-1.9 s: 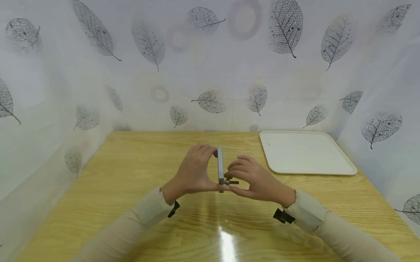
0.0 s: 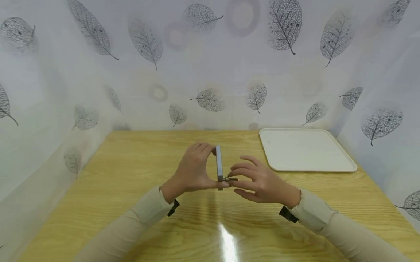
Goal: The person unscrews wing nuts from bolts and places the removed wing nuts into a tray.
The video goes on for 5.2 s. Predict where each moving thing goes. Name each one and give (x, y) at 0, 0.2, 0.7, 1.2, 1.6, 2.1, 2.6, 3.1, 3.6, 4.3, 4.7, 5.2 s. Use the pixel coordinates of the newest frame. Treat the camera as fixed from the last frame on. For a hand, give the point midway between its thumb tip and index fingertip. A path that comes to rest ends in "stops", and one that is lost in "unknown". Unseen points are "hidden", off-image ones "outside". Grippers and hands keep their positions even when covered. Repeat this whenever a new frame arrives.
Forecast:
right hand: (230, 188) (230, 183) (229, 181) (231, 190) (228, 180) (229, 184) (230, 178) (229, 181) (229, 183) stops

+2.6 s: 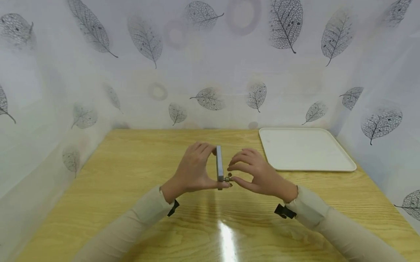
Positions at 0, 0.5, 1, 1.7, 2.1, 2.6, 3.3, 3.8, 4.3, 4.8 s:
right hand: (230, 177) (229, 180) (229, 183) (230, 186) (228, 181) (230, 183) (227, 181) (229, 186) (228, 182) (230, 186)

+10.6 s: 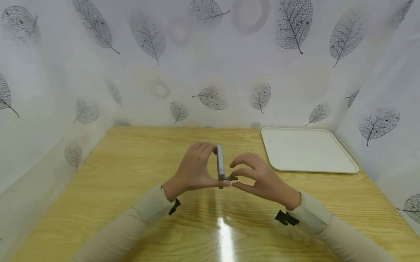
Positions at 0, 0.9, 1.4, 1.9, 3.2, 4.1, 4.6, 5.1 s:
right hand: (232, 182) (227, 183) (229, 193) (227, 186) (226, 186) (226, 185) (229, 190) (227, 185)

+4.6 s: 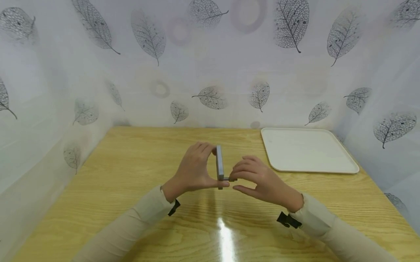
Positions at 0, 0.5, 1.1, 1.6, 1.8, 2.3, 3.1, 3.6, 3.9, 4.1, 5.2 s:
metal wing nut: (232, 179) (233, 179) (233, 180) (234, 179) (234, 179) (233, 179) (232, 183) (234, 184) (227, 178) (225, 175) (237, 182)

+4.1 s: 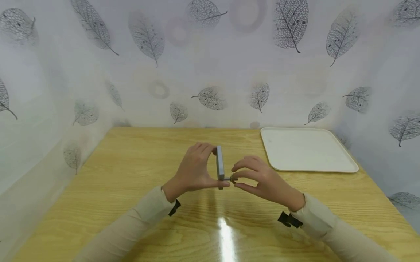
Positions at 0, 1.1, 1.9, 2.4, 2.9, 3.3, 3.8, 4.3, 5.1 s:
metal wing nut: (234, 179) (246, 186) (247, 185) (246, 183) (247, 185) stops
left hand: (224, 169) (234, 178) stops
right hand: (234, 184) (242, 189) (245, 189) (246, 190) (245, 188) (248, 189) (246, 187) (248, 193) (249, 194)

